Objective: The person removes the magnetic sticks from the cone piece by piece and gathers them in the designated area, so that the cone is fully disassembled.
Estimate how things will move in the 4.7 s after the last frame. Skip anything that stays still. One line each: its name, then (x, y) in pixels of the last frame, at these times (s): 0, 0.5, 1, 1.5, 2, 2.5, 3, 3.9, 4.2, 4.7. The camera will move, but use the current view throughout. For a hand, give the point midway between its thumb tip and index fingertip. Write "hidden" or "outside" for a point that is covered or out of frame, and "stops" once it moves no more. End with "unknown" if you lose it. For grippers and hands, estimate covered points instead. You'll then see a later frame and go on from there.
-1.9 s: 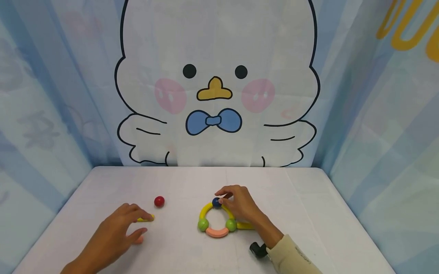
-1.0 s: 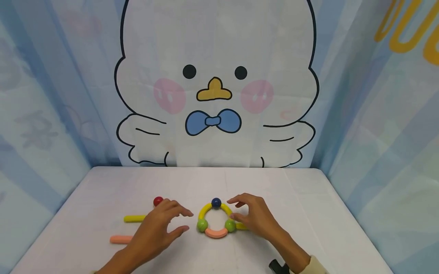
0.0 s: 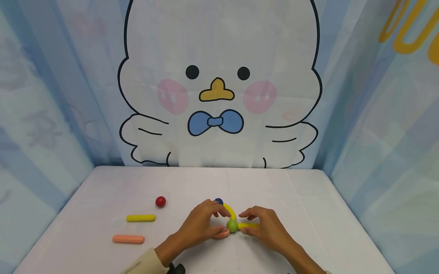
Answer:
straight yellow magnetic stick: (250, 226) (250, 226) (251, 227) (257, 223) (268, 222) (282, 221) (290, 221) stops
left hand: (229, 222) (234, 225) (234, 225) (234, 225) (234, 224) (234, 224) (234, 225) (217, 221) (210, 223) (206, 225)
right hand: (241, 222) (246, 226) (246, 228) (252, 224) (263, 222) (278, 220) (284, 219) (265, 215) (250, 216) (235, 223)

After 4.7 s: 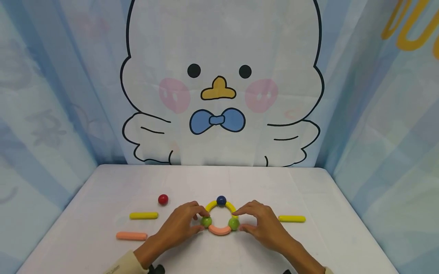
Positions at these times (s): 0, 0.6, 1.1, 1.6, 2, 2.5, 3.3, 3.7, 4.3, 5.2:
curved pink magnetic stick: (220, 231) (222, 235) (225, 236) (226, 237) (228, 238) (231, 237) (234, 239) (240, 238) (250, 234) (250, 230)
green magnetic ball: (234, 223) (236, 225) hidden hidden hidden (240, 221) (240, 221) (242, 217) (243, 213) (242, 212)
green magnetic ball: (206, 221) (208, 227) (213, 230) (214, 231) (212, 228) (211, 229) (204, 226) (200, 224) (196, 219) (195, 213)
left hand: (208, 223) (211, 227) (216, 230) (217, 230) (215, 229) (216, 229) (208, 226) (204, 224) (200, 220) (210, 209)
right hand: (237, 220) (224, 229) (222, 235) (225, 236) (226, 233) (235, 220) (235, 220) (238, 218) (240, 214) (245, 211)

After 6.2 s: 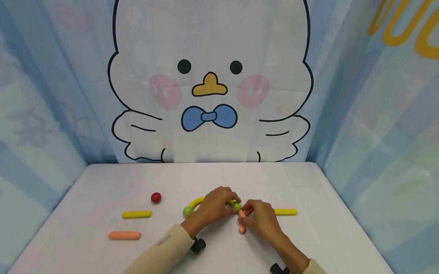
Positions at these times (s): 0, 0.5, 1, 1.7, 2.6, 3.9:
curved pink magnetic stick: (243, 221) (246, 224) (263, 219) (267, 222) hidden (267, 218)
green magnetic ball: (236, 207) (236, 208) (235, 208) (234, 209) (229, 217) (216, 220)
green magnetic ball: (188, 212) (188, 212) (187, 211) (187, 204) (193, 190) (205, 181)
curved yellow magnetic stick: (231, 202) (230, 203) hidden hidden hidden (225, 210)
curved yellow magnetic stick: (197, 201) (197, 201) (196, 201) (198, 196) (206, 189) (215, 186)
left hand: (239, 206) (239, 206) (239, 205) (237, 208) (234, 218) (222, 220)
right hand: (241, 214) (243, 215) (259, 210) (265, 214) (252, 208) (224, 199)

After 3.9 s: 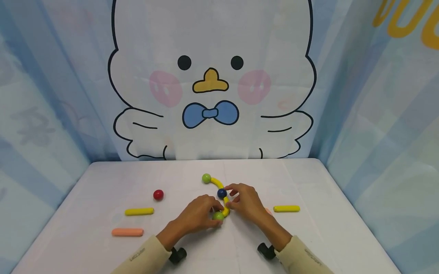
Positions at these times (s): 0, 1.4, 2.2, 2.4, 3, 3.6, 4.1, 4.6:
green magnetic ball: (218, 217) (179, 202) (150, 189) (144, 188) (140, 194) stops
green magnetic ball: (206, 178) (210, 177) (210, 177) (210, 177) (210, 178) (207, 180) (202, 182) (194, 192)
curved yellow magnetic stick: (217, 183) (220, 182) (220, 182) (220, 182) (219, 182) (218, 183) (213, 186) (207, 189)
left hand: (224, 216) (184, 201) (156, 189) (151, 188) (146, 195) (147, 190) (169, 185) (203, 195)

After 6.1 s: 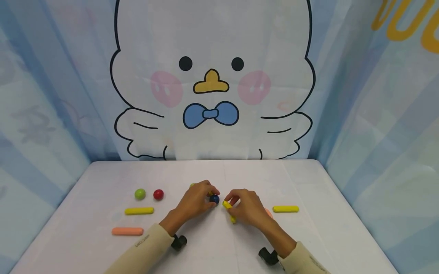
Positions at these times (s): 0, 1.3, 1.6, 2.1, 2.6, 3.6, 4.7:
green magnetic ball: (192, 186) hidden (202, 183) (207, 182) (213, 182) (216, 184) (215, 185)
dark blue magnetic ball: (214, 199) (214, 201) (213, 203) (209, 202) (206, 202) (207, 204) (185, 195)
curved yellow magnetic stick: (230, 212) (254, 218) (254, 219) (255, 219) (255, 225) hidden hidden
left hand: (219, 199) (217, 201) (217, 203) (215, 204) (212, 201) (213, 205) (192, 196)
right hand: (228, 205) (251, 211) (250, 214) (251, 213) (238, 201) (216, 186) (215, 187)

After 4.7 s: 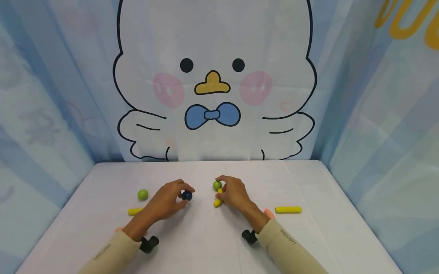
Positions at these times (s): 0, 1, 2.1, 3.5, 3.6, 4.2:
green magnetic ball: (217, 186) (217, 185) (214, 187) (208, 192) stops
dark blue magnetic ball: (187, 196) (151, 179) (151, 183) stops
curved yellow magnetic stick: (219, 198) (219, 198) (218, 199) (219, 202) (219, 202) (227, 207)
left hand: (193, 197) (158, 180) (159, 179) (212, 192) stops
right hand: (217, 187) (217, 187) (216, 188) (217, 196) (216, 197) (225, 201)

